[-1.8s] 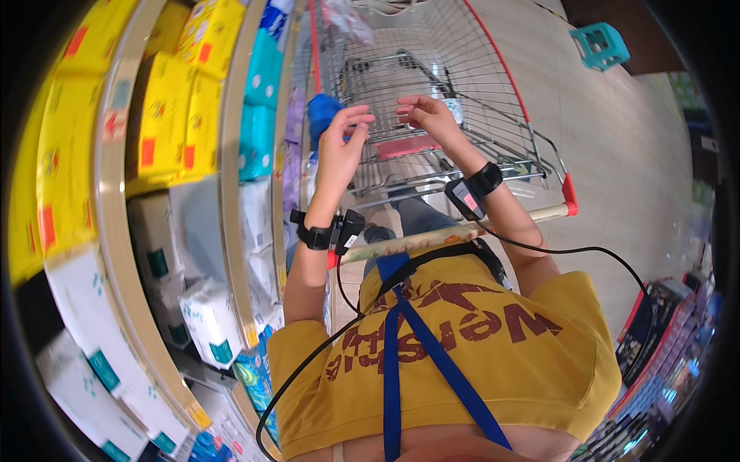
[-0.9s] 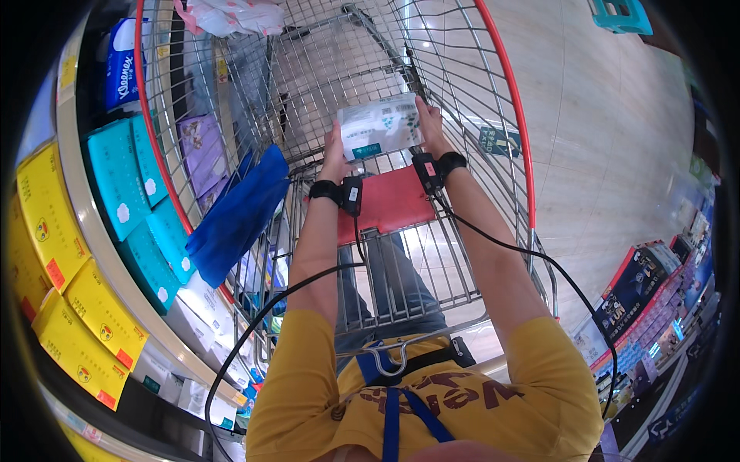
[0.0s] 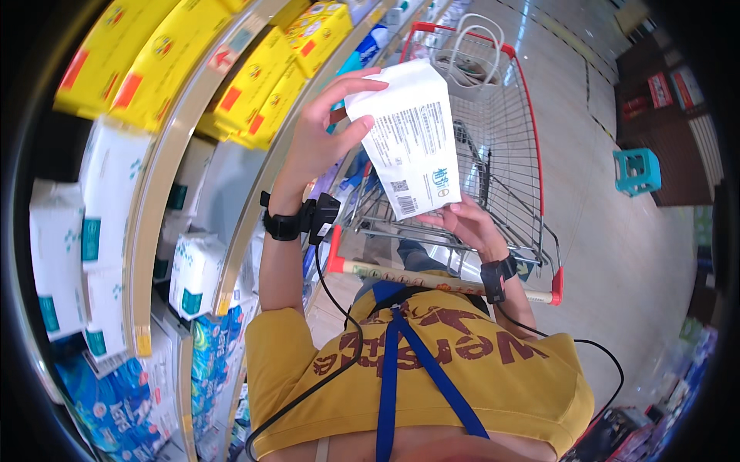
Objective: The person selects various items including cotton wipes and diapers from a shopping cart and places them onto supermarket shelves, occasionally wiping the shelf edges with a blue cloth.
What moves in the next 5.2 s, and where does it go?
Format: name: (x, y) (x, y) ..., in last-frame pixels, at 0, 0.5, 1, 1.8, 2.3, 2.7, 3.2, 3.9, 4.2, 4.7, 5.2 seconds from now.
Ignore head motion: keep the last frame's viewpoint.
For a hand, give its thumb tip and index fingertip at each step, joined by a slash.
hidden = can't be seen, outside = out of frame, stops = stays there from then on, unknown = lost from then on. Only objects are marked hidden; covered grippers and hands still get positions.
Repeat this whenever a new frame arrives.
white and teal cotton wipes pack: (407, 139) (274, 210) (221, 199) (217, 205) stops
wire shopping cart with red trim: (468, 162) (468, 162) (468, 162) (468, 162) (460, 160) (465, 156) (436, 210) (389, 296) (393, 294) (360, 314) (360, 314)
blue baby diapers pack: hidden outside outside outside outside outside outside outside outside outside (133, 430)
left hand: (373, 118)/(384, 90) (234, 240)/(218, 218) (225, 240)/(207, 233) (240, 234)/(212, 232) (416, 261)/(410, 254) (408, 253)/(391, 250) (362, 341)/(350, 335) (307, 422)/(301, 416) (297, 432)/(293, 425) (195, 456)/(190, 453) (157, 434)/(140, 427)
right hand: (454, 203)/(430, 178) (350, 226)/(345, 173) (242, 178)/(244, 143) (285, 177)/(277, 160) (489, 256)/(493, 260) (492, 259)/(494, 261) (443, 346)/(449, 345) (371, 436)/(378, 435) (360, 441)/(369, 438) (241, 439)/(239, 435) (141, 415)/(130, 394)

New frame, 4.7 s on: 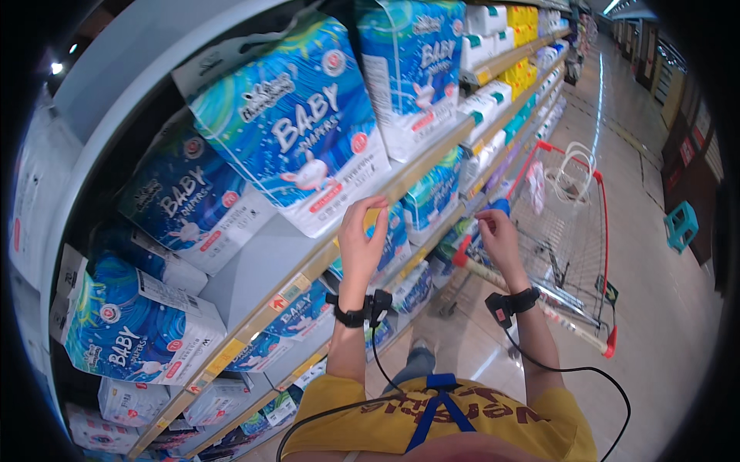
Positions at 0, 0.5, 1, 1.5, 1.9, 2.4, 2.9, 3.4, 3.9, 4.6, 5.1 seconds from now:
blue baby diapers pack: (295, 127) (302, 128) (355, 135) (537, 163) (602, 198) (564, 248) (556, 266) (572, 262) (566, 272) (580, 246) (580, 246)
blue baby diapers pack: (416, 75) (416, 75) (416, 75) (416, 75) (416, 75) (416, 75) (416, 75) (416, 75) (416, 75) (416, 75) (414, 59)
left hand: (389, 214)/(385, 204) (301, 188)/(256, 181) (337, 229)/(281, 206) (475, 202)/(430, 129) (546, 237)/(545, 209) (512, 261)/(512, 247) (521, 268)/(519, 249) (540, 267)/(546, 249) (536, 280)/(544, 269) (458, 154)/(449, 133) (415, 104)/(365, 95)
right hand: (482, 223)/(482, 217) (374, 115)/(378, 102) (416, 153)/(419, 133) (550, 212)/(555, 193) (613, 252)/(624, 240) (580, 282)/(592, 269) (568, 296)/(573, 286) (580, 276)/(576, 283) (574, 297)/(578, 300) (491, 163)/(487, 154) (458, 83)/(452, 80)

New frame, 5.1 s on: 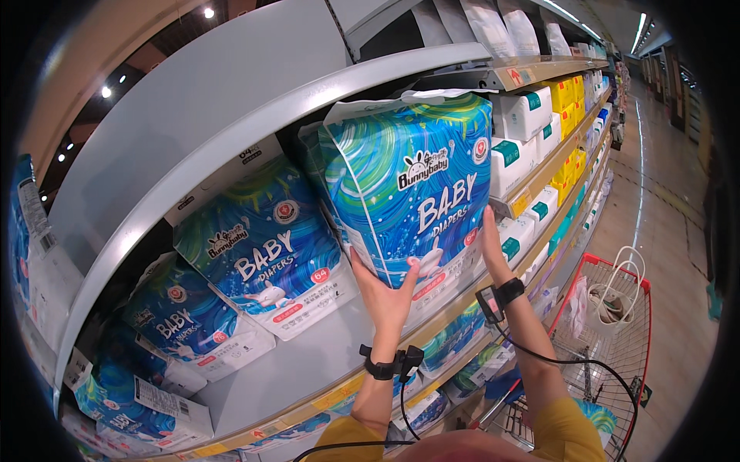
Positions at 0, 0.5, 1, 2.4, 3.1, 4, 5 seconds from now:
blue baby diapers pack: (416, 196) (510, 256) (623, 300) (600, 386) stops
blue cloth: (521, 376) (521, 376) (521, 376) (527, 374) (512, 367) (339, 377) (482, 269)
left hand: (414, 265)/(353, 248) (456, 317)/(379, 290) (552, 354)/(543, 299) (531, 366)/(535, 347) (506, 368)/(508, 353) (292, 371)/(287, 360) (462, 260)/(457, 251)
right hand: (485, 209)/(479, 201) (570, 251)/(545, 232) (664, 329)/(647, 309) (600, 392)/(607, 382) (507, 382)/(524, 345) (310, 382)/(294, 364) (468, 263)/(462, 250)

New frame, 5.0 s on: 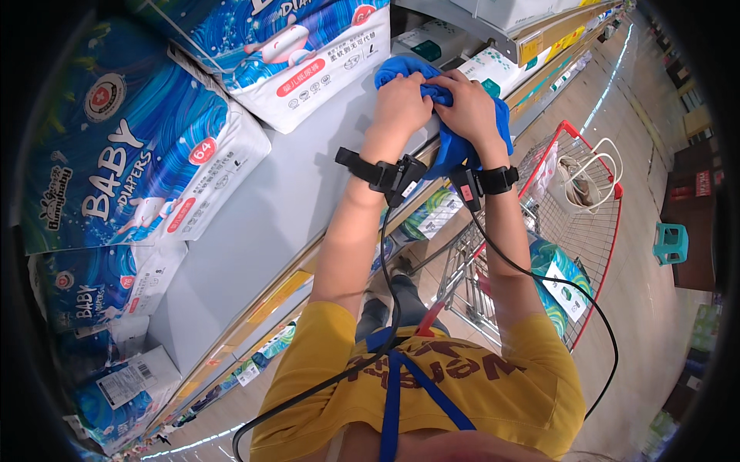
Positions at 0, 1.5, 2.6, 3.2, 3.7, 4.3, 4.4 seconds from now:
blue baby diapers pack: (561, 286) (561, 286) (561, 286) (561, 286) (563, 275) (611, 301) (623, 315)
blue cloth: (451, 110) (220, 309) (498, 214) (495, 228) stops
left hand: (429, 98)/(422, 84) (208, 351)/(172, 345) (485, 239)/(499, 210) (517, 290)/(510, 268) (541, 260)/(530, 257) (593, 274)/(582, 271) (607, 286)/(594, 279)
right hand: (438, 102)/(430, 83) (225, 338)/(200, 322) (526, 259)/(526, 239) (560, 317)/(566, 314) (567, 300)/(575, 303) (621, 321)/(618, 319) (633, 333)/(630, 330)

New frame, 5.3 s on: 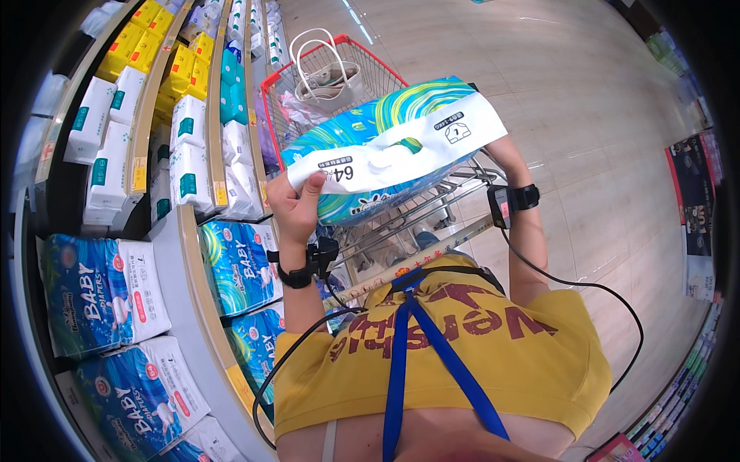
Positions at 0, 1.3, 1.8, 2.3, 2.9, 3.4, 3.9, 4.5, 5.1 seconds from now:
blue baby diapers pack: (393, 176) (393, 176) (393, 176) (393, 176) (393, 176) (393, 176) (393, 176) (382, 159) (372, 141)
blue baby diapers pack: (387, 150) (369, 123) (219, 138) (125, 278) (115, 287) (112, 278) (113, 304) stops
left hand: (318, 172)/(318, 163) (357, 200)/(312, 170) (248, 276)/(198, 269) (181, 348)/(166, 354) (157, 322)/(137, 361) (150, 306)/(132, 341) (313, 183)/(291, 166) (348, 170)/(331, 175) (364, 175)/(356, 170)
right hand: (468, 123)/(461, 103) (420, 160)/(418, 125) (324, 152)/(316, 137) (163, 261)/(147, 245) (140, 257)/(127, 222) (162, 219)/(155, 201) (376, 148)/(374, 140) (412, 126)/(422, 132) (406, 148)/(408, 124)

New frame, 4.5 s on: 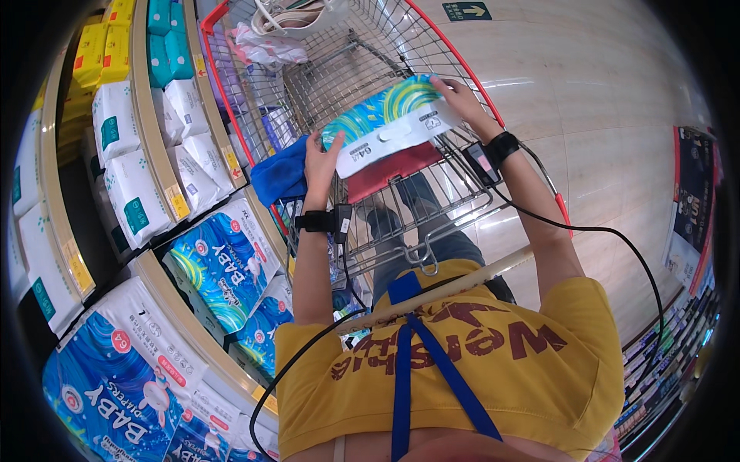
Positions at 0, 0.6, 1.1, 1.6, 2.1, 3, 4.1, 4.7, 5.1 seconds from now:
wire shopping cart with red trim: (364, 121) (364, 121) (364, 121) (364, 121) (364, 121) (364, 121) (364, 121) (375, 97) (382, 121)
blue baby diapers pack: (387, 125) (368, 89) (364, 66) (266, 47) outside outside (214, 447) stops
left hand: (340, 137)/(315, 136) (358, 136)/(346, 125) (353, 116)/(337, 108) (269, 147)/(224, 132) (261, 445)/(226, 433) (258, 451)/outside (267, 394)/(253, 419) (387, 262)/(373, 258) (373, 283)/(364, 277)
right hand: (433, 82)/(440, 84) (416, 101)/(417, 65) (410, 79)/(418, 52) (399, 46)/outside (261, 377)/(187, 340) (235, 441)/(188, 446) (280, 345)/(264, 349) (482, 197)/(495, 191) (475, 236)/(483, 223)

